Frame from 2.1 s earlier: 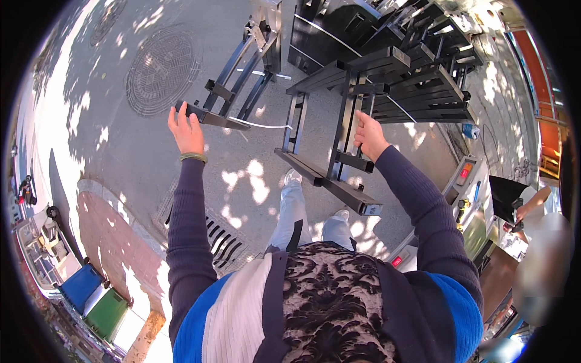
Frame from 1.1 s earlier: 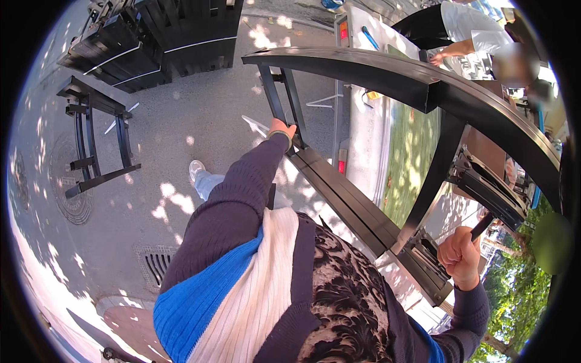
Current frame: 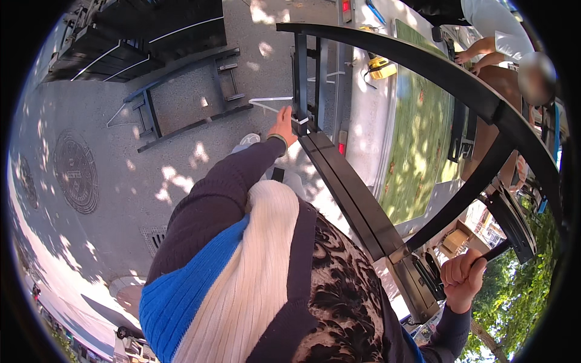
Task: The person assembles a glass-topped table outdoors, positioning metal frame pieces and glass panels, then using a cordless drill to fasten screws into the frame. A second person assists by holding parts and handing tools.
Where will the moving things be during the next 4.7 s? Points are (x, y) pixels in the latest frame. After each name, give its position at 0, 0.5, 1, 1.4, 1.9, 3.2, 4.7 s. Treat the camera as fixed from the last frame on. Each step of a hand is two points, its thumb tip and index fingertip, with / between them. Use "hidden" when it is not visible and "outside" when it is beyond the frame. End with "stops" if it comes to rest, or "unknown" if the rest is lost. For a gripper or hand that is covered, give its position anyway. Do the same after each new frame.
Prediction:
black metal folding leg frame: (399, 154) (412, 162) (447, 164) (445, 146) (412, 126) (419, 127) (426, 127)
white packing strap: (268, 103) (122, 198) (291, 289) hidden hidden hidden hidden
left hand: (295, 134)/(290, 107) (178, 157)/(170, 146) (363, 79)/(357, 74) (416, 78)/(412, 69) (427, 82)/(426, 75) (403, 78)/(406, 70) (407, 73)/(404, 64)
right hand: (485, 260)/(466, 276) (486, 263)/(468, 272) (497, 254)/(481, 261) (474, 234)/(466, 238) (398, 201)/(395, 200) (401, 189)/(401, 194) (402, 153)/(404, 160)

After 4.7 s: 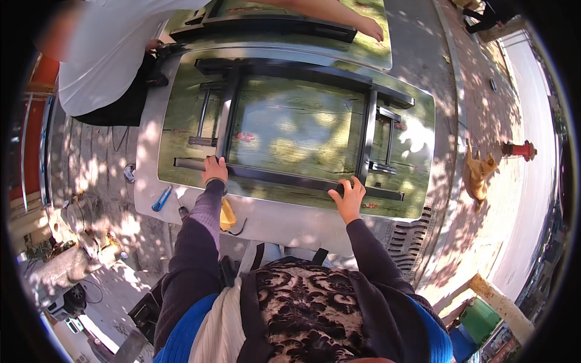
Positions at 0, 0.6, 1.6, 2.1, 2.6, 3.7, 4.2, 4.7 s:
black metal folding leg frame: (298, 127) (294, 129) (292, 114) stops
yellow cordless drill: (221, 214) (221, 214) (210, 213) (225, 221) (235, 215) stops
left hand: (223, 158)/(214, 157) (227, 165)/(215, 157) (206, 215)/(206, 215) (222, 223)/(218, 221) (172, 223)/(174, 221) (128, 193)/(130, 190) (127, 190)/(129, 188) (133, 191)/(136, 187)
right hand: (331, 191)/(341, 183) (342, 187)/(351, 177) (281, 225)/(295, 230) (256, 218)/(264, 221) (150, 216)/(152, 208) (133, 172)/(145, 167) (135, 167)/(138, 168) (139, 172)/(143, 169)

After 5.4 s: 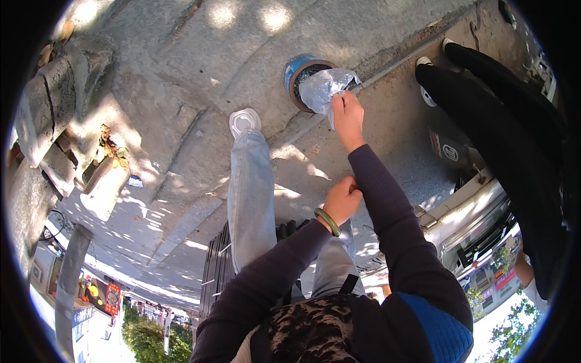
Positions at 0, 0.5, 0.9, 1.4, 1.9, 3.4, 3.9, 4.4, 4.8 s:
yellow cordless drill: (426, 273) (426, 273) (426, 273) (426, 273) (426, 273) (417, 285) (416, 309) (438, 316) (458, 302)
small translucent plastic bag: (325, 90) (394, 151) (427, 272) (460, 243) (489, 208) stops
blue can of screws: (309, 82) (306, 81) (333, 190) (414, 254) (420, 264) stops
handful of screws: hidden hidden hidden hidden hidden (380, 253) (436, 290) (452, 301) (461, 294)
left hand: (354, 189)/(356, 182) (290, 93)/(280, 85) (304, 201)/(301, 198) (395, 262)/(389, 251) (405, 255)/(419, 246) (391, 242)/(398, 245) (453, 319)/(451, 320) (456, 300)/(458, 298) (466, 293)/(467, 290)
right hand: (337, 97)/(340, 105) (395, 167)/(391, 173) (422, 277)/(417, 276) (474, 239)/(468, 235) (441, 269)/(445, 264) (411, 287)/(415, 281) (412, 311)/(417, 305) (436, 316)/(439, 313) (454, 303)/(457, 302)

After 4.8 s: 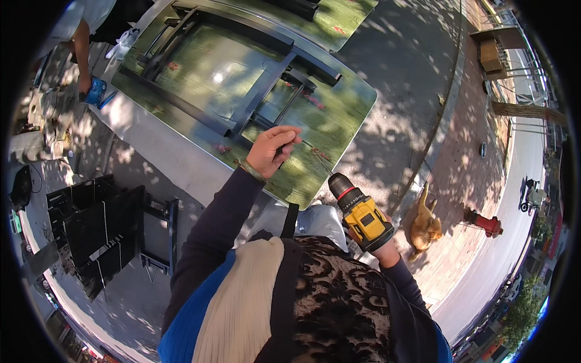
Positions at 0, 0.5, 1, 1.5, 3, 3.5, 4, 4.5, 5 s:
black metal folding leg frame: (218, 73) (218, 73) (218, 73) (218, 73) (218, 73) (217, 67) (215, 67) (216, 72) (229, 67)
yellow cordless drill: (363, 218) (411, 132) (417, 101) (422, 57) (231, 57) (229, 61) stops
handful of screws: (281, 149) (335, 129) (346, 115) (356, 77) hidden hidden hidden hidden hidden
left hand: (291, 131)/(299, 130) (325, 110)/(335, 114) (333, 101)/(342, 99) (345, 64)/(351, 65) (191, 131)/(195, 127) (182, 129)/(186, 131) (182, 131)/(184, 133) (182, 133)/(188, 131) (267, 188)/(276, 184)
right hand: (351, 229)/(354, 215) (404, 148)/(403, 134) (415, 119)/(411, 106) (419, 76)/(412, 63) (228, 52)/(227, 56) (266, 46)/(266, 38) (269, 50)/(266, 40) (268, 48)/(265, 40) (313, 66)/(315, 64)

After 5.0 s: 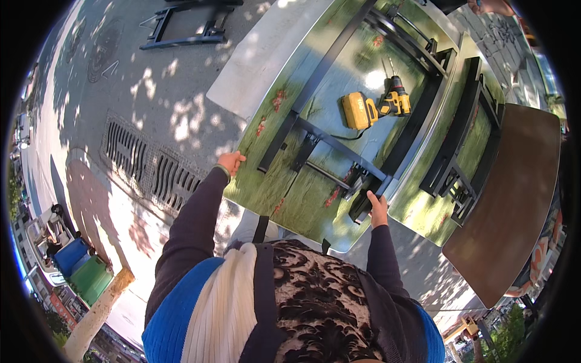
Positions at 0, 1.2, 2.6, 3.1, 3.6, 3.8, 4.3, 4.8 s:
black metal folding leg frame: (372, 100) (356, 112) (335, 144) stops
left hand: (239, 150)/(244, 157) (241, 151)/(245, 152) (251, 161)/(255, 151) (250, 163)/(255, 152) (235, 185)/(237, 178) (236, 197)/(238, 190) (245, 202)/(248, 194) (247, 209)/(252, 204)
right hand: (371, 192)/(373, 193) (368, 208)/(359, 206) (354, 210)/(358, 213) (354, 217)/(362, 215) (325, 246)/(339, 219) stops

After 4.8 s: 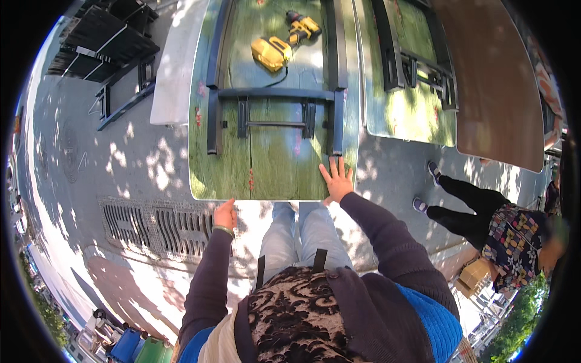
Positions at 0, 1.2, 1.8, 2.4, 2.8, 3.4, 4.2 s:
yellow cordless drill: (286, 41) (286, 41) (286, 41) (286, 41) (288, 43) (357, 99) (439, 135)
handful of screws: hidden hidden hidden (252, 184) (247, 200) (291, 117) (414, 120)
left hand: (230, 204)/(234, 199) (288, 228)/(291, 222) (268, 228)/(274, 221) (248, 169)/(255, 177) (243, 188)/(250, 190) (299, 96)/(306, 97) (414, 89)/(418, 106)
right hand: (327, 203)/(321, 165) (319, 202)/(313, 167) (331, 200)/(319, 164) (287, 73)/(294, 70) (287, 41)/(290, 43) (344, 110)/(344, 104) (419, 153)/(414, 135)

